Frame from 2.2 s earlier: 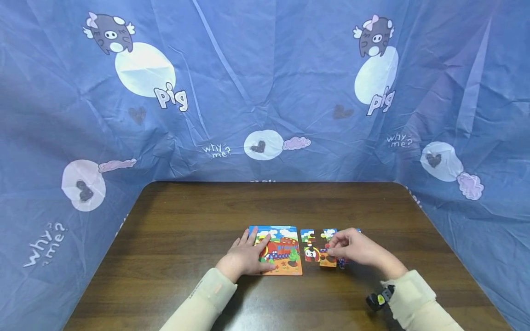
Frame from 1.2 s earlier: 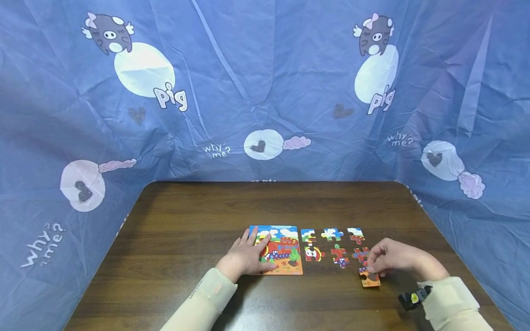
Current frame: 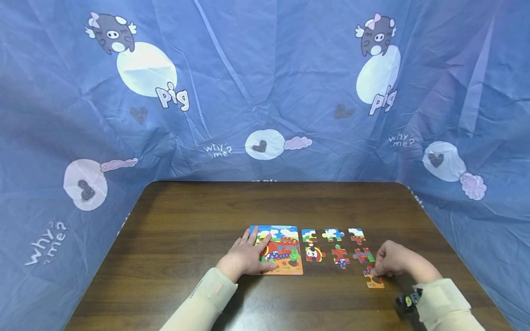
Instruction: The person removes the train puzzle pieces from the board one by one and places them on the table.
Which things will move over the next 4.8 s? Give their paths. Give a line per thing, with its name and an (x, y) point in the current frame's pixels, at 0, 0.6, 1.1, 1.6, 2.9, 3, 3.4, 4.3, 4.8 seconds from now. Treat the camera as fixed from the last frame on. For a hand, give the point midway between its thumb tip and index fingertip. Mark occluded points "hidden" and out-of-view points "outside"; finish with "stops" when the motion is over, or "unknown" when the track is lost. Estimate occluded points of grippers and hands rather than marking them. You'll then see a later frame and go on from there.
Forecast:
right hand: (369, 267) (370, 267) (361, 256) (333, 244) (293, 243) (292, 243) (286, 247) (281, 261) (276, 257)

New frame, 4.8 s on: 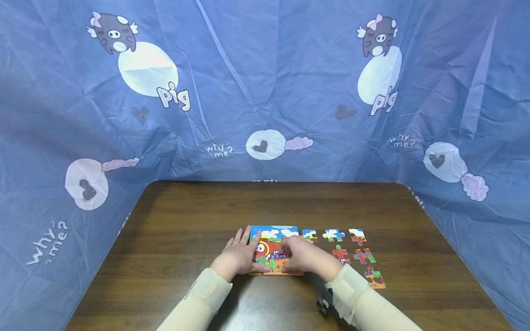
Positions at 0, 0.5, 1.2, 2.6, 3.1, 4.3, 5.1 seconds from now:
orange edge puzzle piece with train wheels: (277, 266) (278, 265) (277, 261) (313, 255) (332, 262) (348, 280) (347, 279)
right hand: (277, 257) (277, 257) (276, 252) (312, 244) (329, 250) (346, 266) (347, 262)

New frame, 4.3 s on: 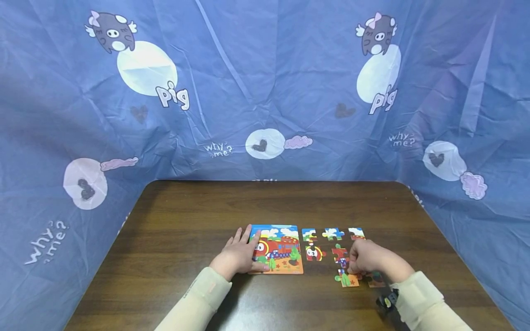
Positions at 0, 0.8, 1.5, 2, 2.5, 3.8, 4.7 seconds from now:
right hand: (346, 265) (346, 261) (325, 244) (309, 238) (290, 239) (263, 253) (262, 251)

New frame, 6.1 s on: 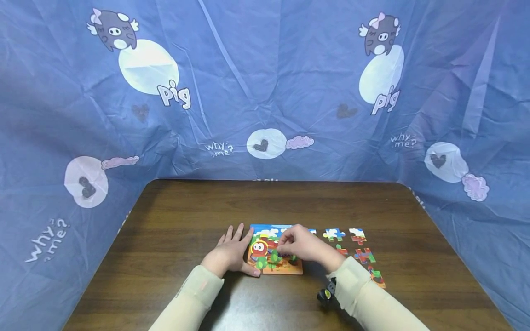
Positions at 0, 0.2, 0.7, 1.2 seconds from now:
corner puzzle piece with bright green cactus: (274, 258) (279, 257) (294, 261) hidden
right hand: (275, 245) (279, 244) (293, 249) unknown

